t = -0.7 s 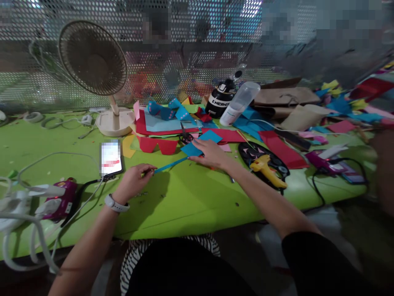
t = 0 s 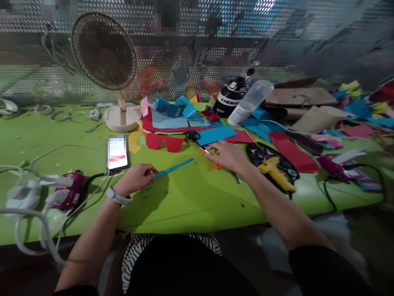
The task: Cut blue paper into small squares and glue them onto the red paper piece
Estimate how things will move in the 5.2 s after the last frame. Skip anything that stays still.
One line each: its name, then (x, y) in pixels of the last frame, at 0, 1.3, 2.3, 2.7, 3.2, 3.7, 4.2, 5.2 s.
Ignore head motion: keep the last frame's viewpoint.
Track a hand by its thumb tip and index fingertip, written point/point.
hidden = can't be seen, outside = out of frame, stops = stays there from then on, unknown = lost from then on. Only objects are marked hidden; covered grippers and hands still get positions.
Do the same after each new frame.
black-handled scissors: (191, 133) (191, 133) (191, 131) (189, 133) (202, 157) (200, 175) (198, 173) (196, 175)
thin blue paper strip: (171, 169) (160, 169) stops
left hand: (153, 174)/(158, 176) (146, 167)/(141, 169) (183, 190)/(174, 167) stops
right hand: (206, 154)/(209, 149) (276, 169)/(276, 170) (191, 138)/(196, 138) (190, 138)/(194, 140) (203, 158)/(207, 165) (196, 174)/(203, 187) (196, 172)/(201, 185) (194, 173)/(199, 187)

